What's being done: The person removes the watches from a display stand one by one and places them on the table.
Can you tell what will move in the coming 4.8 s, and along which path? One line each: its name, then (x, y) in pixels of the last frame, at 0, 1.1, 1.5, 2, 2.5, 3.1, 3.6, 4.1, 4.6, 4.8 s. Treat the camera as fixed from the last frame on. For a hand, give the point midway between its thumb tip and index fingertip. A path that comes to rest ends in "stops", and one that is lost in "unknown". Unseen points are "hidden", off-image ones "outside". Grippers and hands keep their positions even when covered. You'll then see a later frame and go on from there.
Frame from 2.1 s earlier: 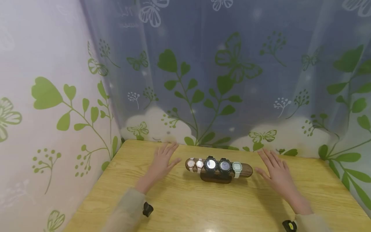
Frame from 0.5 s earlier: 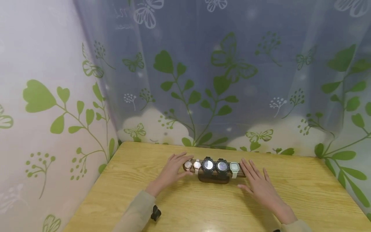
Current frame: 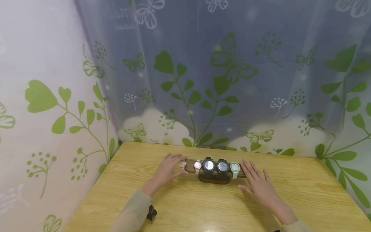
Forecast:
small rose-gold watch with pale strap: (183, 165) (172, 174) (174, 180) (180, 185) (190, 190) (202, 192) (210, 196) (209, 197) (204, 199) (201, 201)
left hand: (187, 162) (176, 172) (178, 177) (183, 182) (193, 187) (204, 189) (210, 192) (209, 194) (207, 195) (205, 196)

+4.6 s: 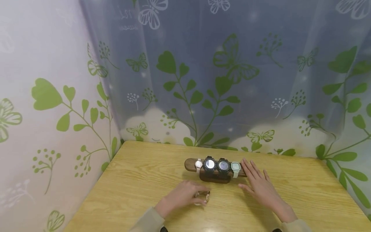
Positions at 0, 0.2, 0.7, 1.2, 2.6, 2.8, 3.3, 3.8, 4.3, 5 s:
small rose-gold watch with pale strap: (199, 164) (199, 164) (199, 164) (199, 164) (198, 164) (196, 164) (190, 164) (183, 164) (178, 168) (177, 179)
left hand: (207, 193) (206, 195) (207, 194) (203, 180) (201, 162) (199, 162) (193, 162) (186, 162) (182, 166) (181, 176)

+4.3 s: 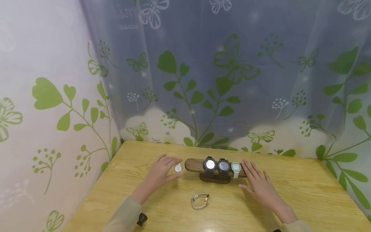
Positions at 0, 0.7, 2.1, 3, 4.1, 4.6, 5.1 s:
small rose-gold watch with pale strap: (178, 168) (177, 179) (186, 194) (185, 196) (180, 196) stops
left hand: (182, 166) (181, 176) (188, 190) (189, 192) (189, 179) (196, 164) (208, 161)

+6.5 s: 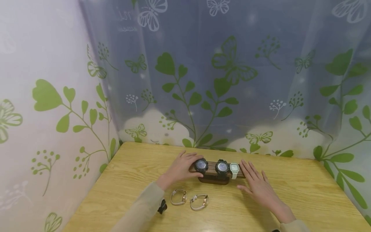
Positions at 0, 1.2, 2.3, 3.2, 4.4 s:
black round digital sports watch: (201, 166) (191, 164) (173, 165) (161, 177) (162, 188)
left hand: (202, 164) (193, 163) (176, 163) (163, 175) (167, 183)

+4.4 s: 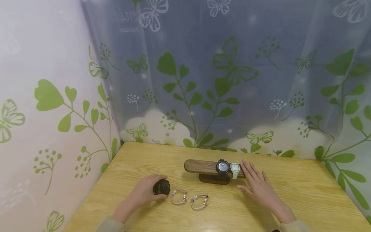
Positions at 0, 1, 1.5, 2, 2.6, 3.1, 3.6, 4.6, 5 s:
left hand: (168, 183) (169, 183) (167, 176) (174, 170) (186, 165) stops

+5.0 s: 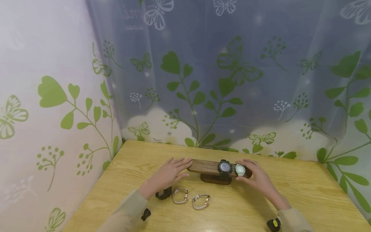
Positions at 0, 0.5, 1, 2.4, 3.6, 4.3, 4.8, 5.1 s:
mint green square digital watch: (240, 170) (248, 172) (258, 174) (236, 195) (225, 203) (229, 201) stops
right hand: (234, 167) (241, 168) (252, 172) (230, 192) (220, 199) (223, 188) (230, 168) (228, 162)

